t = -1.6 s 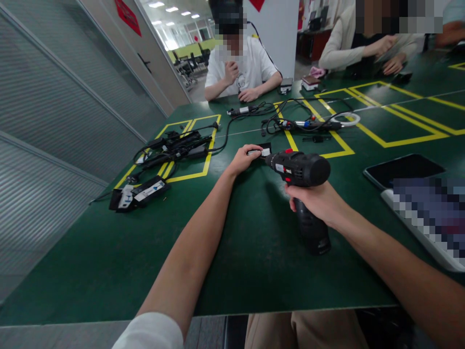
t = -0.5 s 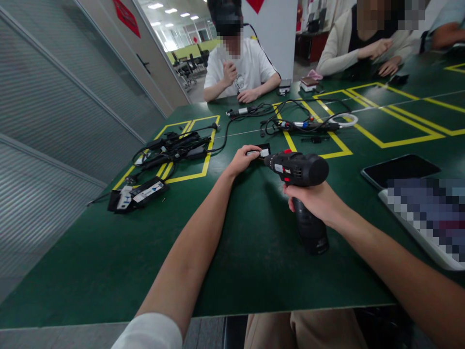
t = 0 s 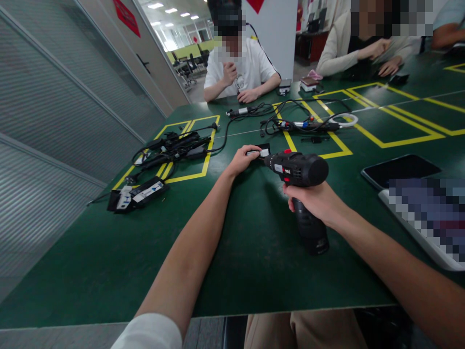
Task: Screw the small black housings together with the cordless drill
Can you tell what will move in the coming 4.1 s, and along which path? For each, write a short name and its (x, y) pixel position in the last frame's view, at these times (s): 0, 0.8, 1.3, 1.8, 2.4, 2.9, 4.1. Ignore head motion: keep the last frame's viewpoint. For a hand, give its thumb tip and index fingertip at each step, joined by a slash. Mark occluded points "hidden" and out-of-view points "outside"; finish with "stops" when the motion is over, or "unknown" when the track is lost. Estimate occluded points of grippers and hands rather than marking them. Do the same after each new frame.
black cordless drill: (304, 186) (303, 186) (301, 193) (286, 204) (268, 211) (268, 225) (268, 225)
silver-white insert module: (259, 153) (259, 153) (259, 153) (260, 154) (259, 153) (262, 155) (269, 154)
left hand: (258, 154)/(261, 151) (260, 155)/(261, 151) (260, 157)/(262, 151) (262, 163)/(261, 149) (261, 161)/(260, 150) (269, 147)/(266, 137) (266, 157)/(268, 154)
right hand: (283, 192)/(283, 194) (282, 192)/(280, 192) (281, 194)/(282, 193) (270, 205)/(271, 177) (269, 224)/(271, 189) (267, 141)/(271, 142) (276, 161)/(274, 155)

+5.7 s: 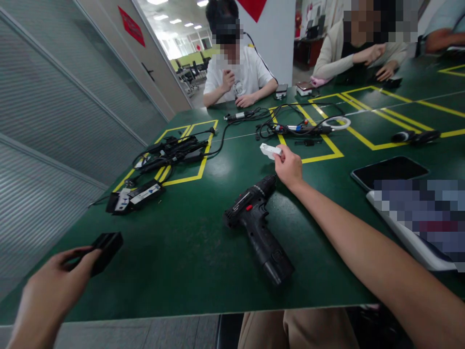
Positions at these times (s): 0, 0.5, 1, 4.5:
silver-white insert module: (271, 151) (261, 155) (246, 169) (94, 250)
right hand: (276, 156)/(274, 150) (269, 159)/(266, 153) (255, 174)/(251, 166) (252, 168)/(244, 152)

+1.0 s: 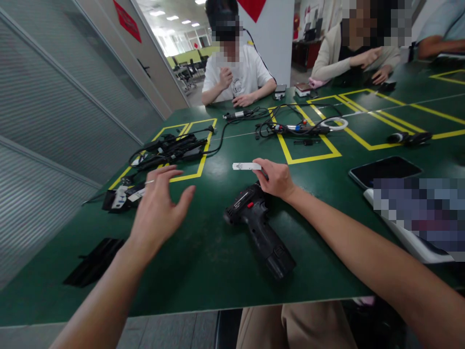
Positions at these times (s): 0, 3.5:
silver-white insert module: (247, 167) (94, 246)
left hand: (192, 189)/(186, 170) (194, 208)/(185, 187)
right hand: (256, 172)/(251, 164) (253, 166)/(245, 150)

